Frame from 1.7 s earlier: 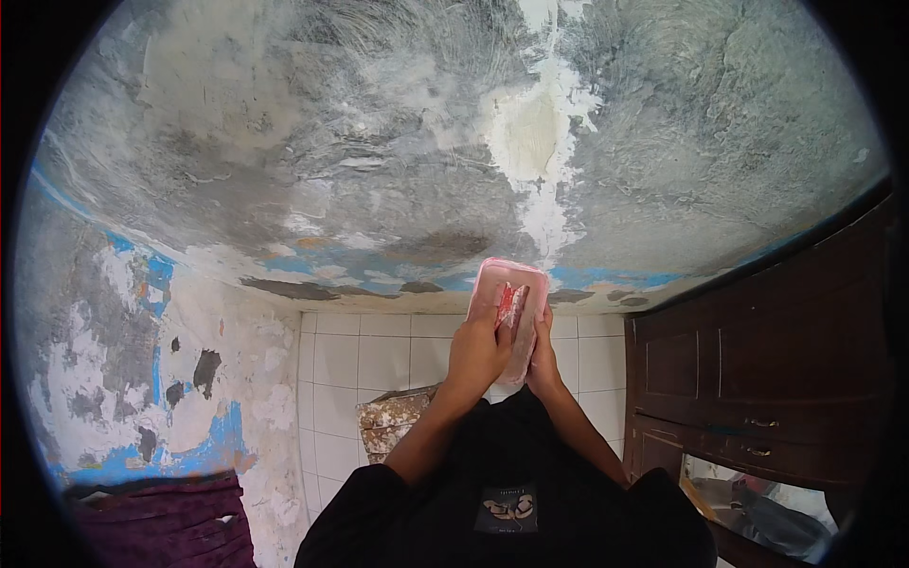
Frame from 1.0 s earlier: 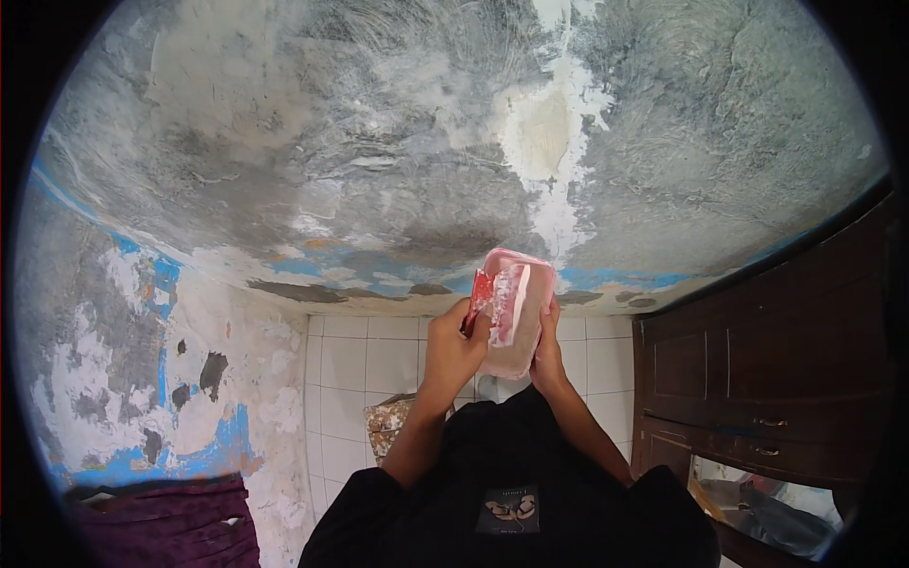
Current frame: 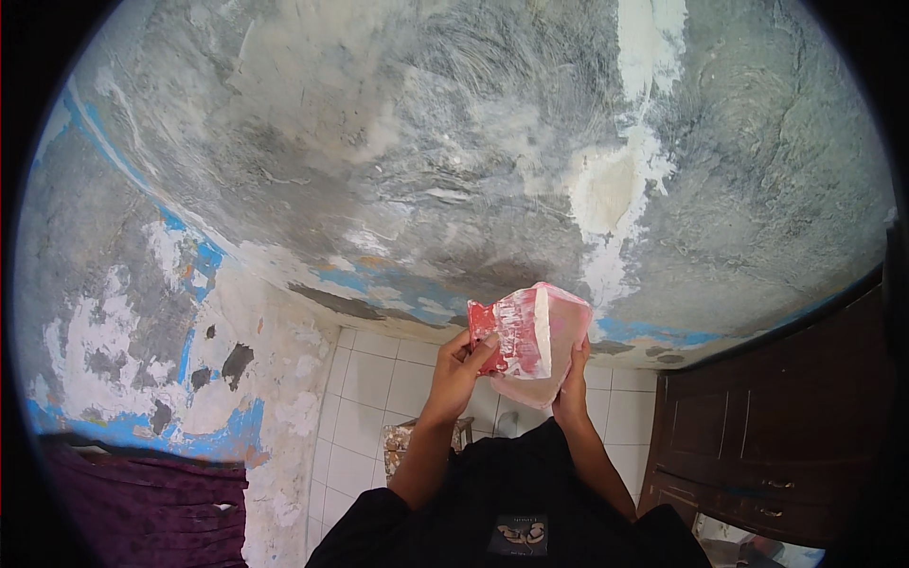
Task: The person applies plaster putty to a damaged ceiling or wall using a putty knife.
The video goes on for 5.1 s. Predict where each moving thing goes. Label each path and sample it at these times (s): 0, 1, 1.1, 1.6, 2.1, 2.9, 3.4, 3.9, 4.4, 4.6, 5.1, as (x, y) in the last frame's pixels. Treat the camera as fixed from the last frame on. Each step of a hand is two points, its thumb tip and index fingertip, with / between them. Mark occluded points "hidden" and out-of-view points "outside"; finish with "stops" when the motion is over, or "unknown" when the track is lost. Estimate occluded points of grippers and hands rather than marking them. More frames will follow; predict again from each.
red putty scraper: (514, 335) (480, 260) (468, 234) (517, 250) (457, 181) (517, 278) (426, 248) (585, 258) (558, 294) (543, 317) (584, 268)
pink plastic putty tub: (545, 348) (555, 345) (563, 351) (584, 365) (579, 366) (608, 374) (608, 372) (638, 380) (657, 383) stops
left hand: (495, 340)/(502, 336) (463, 287)/(466, 272) (458, 265)/(456, 246) (523, 273)/(536, 256) (470, 228)/(467, 190) (518, 294)/(531, 275) (446, 280)/(421, 255) (575, 302)/(585, 265) (557, 310)/(568, 294) (543, 337)/(548, 318) (591, 295)/(593, 264)
right hand: (580, 344)/(576, 326) (594, 347)/(585, 331) (603, 352)/(591, 336) (622, 368)/(614, 352) (616, 367)/(609, 351) (644, 380)/(634, 364) (643, 379)/(631, 360) (673, 385)/(658, 368) (692, 382)/(676, 368) stops

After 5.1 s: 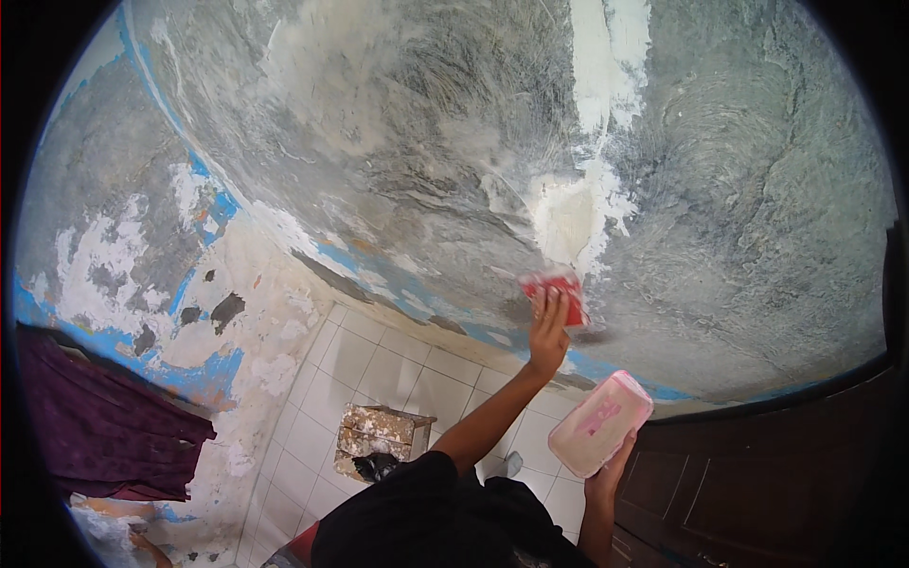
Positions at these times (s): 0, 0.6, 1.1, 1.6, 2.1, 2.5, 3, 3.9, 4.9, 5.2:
red putty scraper: (554, 297) (573, 245) (485, 244) (585, 319) (591, 282) (467, 287) (572, 240) (506, 337) (444, 288) (436, 290)
pink plastic putty tub: (599, 423) (615, 421) (625, 422) (625, 420) (623, 428) (633, 436) (628, 432) hidden (547, 392) (536, 386)
left hand: (556, 323)/(562, 294) (572, 275)/(591, 249) (495, 288)/(477, 246) (565, 348)/(593, 323) (585, 310)/(603, 281) (477, 303)/(457, 270) (573, 275)/(590, 241) (488, 357)/(512, 343) (439, 318)/(442, 296) (423, 307)/(429, 295)
right hand: (635, 434)/(621, 414) (650, 437)/(637, 413) (658, 437)/(647, 414) (660, 436)/(649, 414) (657, 441)/(646, 419) stops

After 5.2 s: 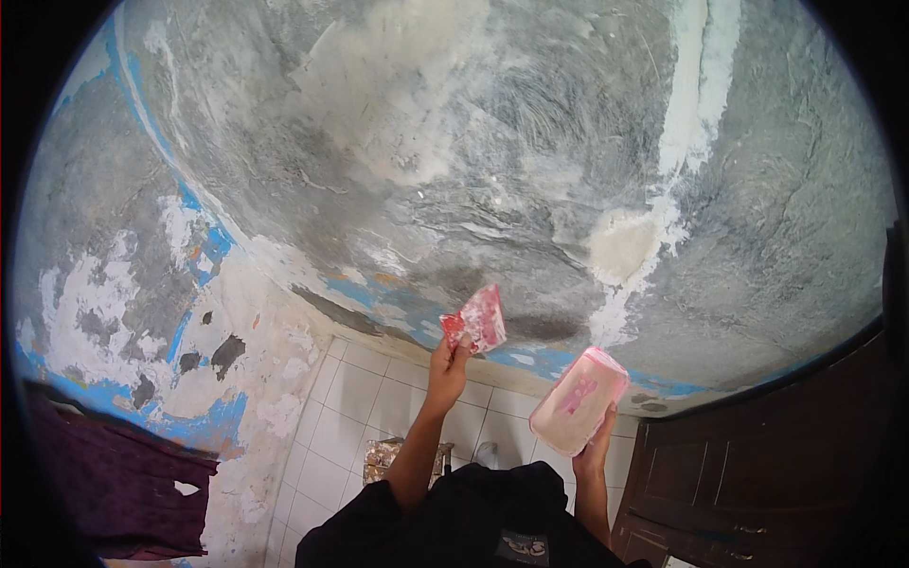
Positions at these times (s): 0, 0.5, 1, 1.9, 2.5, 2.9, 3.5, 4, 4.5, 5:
red putty scraper: (477, 321) (502, 148) (562, 318) (533, 376) (537, 393) (540, 392) (542, 390) (531, 382) (541, 201) (521, 292)
pink plastic putty tub: (579, 400) (585, 404) (598, 408) (546, 409) (542, 412) (542, 411) (545, 404) (551, 398) (563, 399) (582, 402)
left hand: (466, 340)/(469, 327) (509, 207)/(519, 160) (555, 346)/(573, 328) (518, 398)/(519, 384) (526, 411)/(527, 397) (532, 412)/(530, 406) (526, 396)/(525, 395) (516, 379)/(521, 372) (543, 249)/(561, 222) (521, 320)/(536, 301)
right hand: (617, 407)/(599, 388) (620, 412)/(602, 392) (632, 419)/(617, 401) (580, 405)/(576, 389) (571, 412)/(569, 394) (570, 409)/(568, 391) (576, 403)/(574, 386) (584, 396)/(579, 381) (600, 401)/(592, 385) (617, 408)/(609, 392)

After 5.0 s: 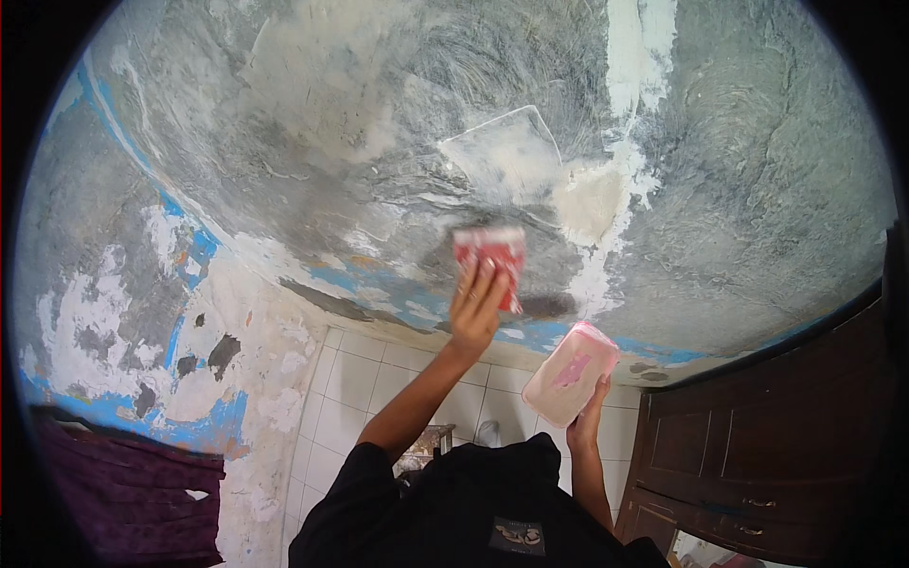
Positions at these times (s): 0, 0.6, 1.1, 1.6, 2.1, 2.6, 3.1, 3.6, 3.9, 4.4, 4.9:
red putty scraper: (490, 260) (528, 241) (480, 261) (478, 300) (510, 220) (488, 296) (504, 317) (450, 264) (452, 168) (556, 286) (524, 267)
pink plastic putty tub: (571, 373) (572, 374) (587, 377) (584, 377) (578, 379) (595, 388) (582, 380) (581, 391) (577, 388) (606, 414) (633, 408)
left hand: (494, 289)/(506, 267) (530, 271)/(548, 254) (487, 285)/(495, 266) (482, 325)/(486, 302) (514, 249)/(529, 228) (498, 317)/(504, 299) (508, 339)/(518, 320) (449, 301)/(440, 263) (459, 228)/(453, 175) (555, 308)/(569, 286) (540, 297)/(542, 273)
right hand: (608, 377)/(600, 361) (609, 380)/(601, 363) (623, 384)/(615, 369) (618, 383)/(612, 368) (613, 386)/(604, 368) (626, 395)/(618, 381) (618, 383)/(603, 371) (616, 395)/(602, 378) (614, 397)/(599, 378) (638, 424)/(624, 408) (667, 416)/(649, 399)

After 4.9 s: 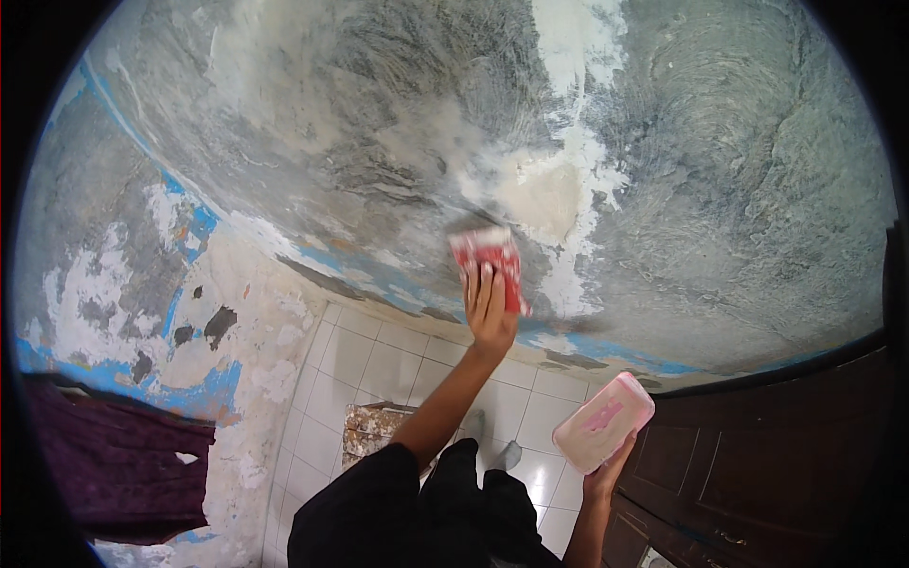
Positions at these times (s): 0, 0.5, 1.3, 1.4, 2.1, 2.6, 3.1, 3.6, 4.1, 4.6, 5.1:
red putty scraper: (489, 264) (522, 316) (492, 306) (497, 321) (479, 328) (457, 331) (479, 300) (452, 298) (432, 319) (501, 344) (502, 331)
pink plastic putty tub: (604, 422) (592, 415) (574, 405) (574, 404) (542, 392) (537, 390) (562, 372) (552, 368) (531, 369) (520, 364) (525, 361)
left hand: (504, 297)/(505, 272) (522, 337)/(534, 319) (497, 325)/(506, 308) (493, 344)/(504, 325) (472, 348)/(481, 326) (460, 343)/(458, 331) (489, 306)/(485, 302) (462, 301)/(459, 294) (419, 330)/(428, 328) (495, 360)/(490, 354) (499, 357)/(494, 355)

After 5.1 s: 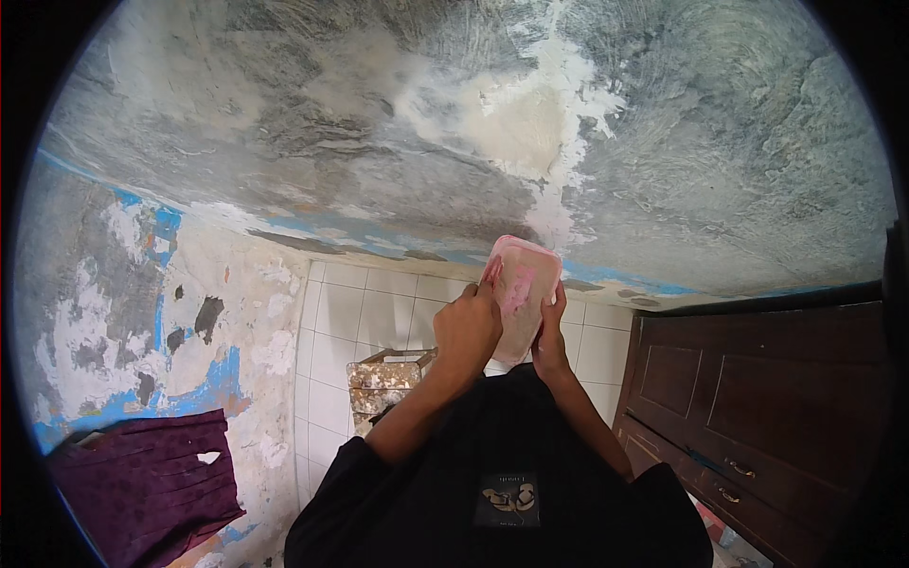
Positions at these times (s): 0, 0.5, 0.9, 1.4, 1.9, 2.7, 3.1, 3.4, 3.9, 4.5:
red putty scraper: (490, 273) (505, 283) (496, 272) (495, 290) (449, 274) (418, 236) (408, 250) (406, 235) (406, 249) (400, 250)
pink plastic putty tub: (518, 300) (517, 296) (515, 298) (520, 294) (532, 291) (541, 300) (537, 298) (537, 301) (547, 303) (534, 302)
left hand: (490, 302)/(485, 300) (496, 301)/(492, 300) (495, 298)/(490, 297) (479, 294)/(485, 293) (437, 294)/(438, 282) (427, 234)/(426, 230) (425, 266)/(425, 256) (420, 239)/(418, 230) (411, 258)/(411, 253) (412, 256)/(411, 250)
right hand: (550, 298)/(551, 278) (547, 296)/(551, 277) (544, 296)/(547, 276) (554, 290)/(554, 272) (570, 290)/(568, 277) (580, 296)/(571, 282) (574, 292)/(566, 278) (575, 297)/(565, 283) (580, 303)/(568, 288) (571, 298)/(559, 283)

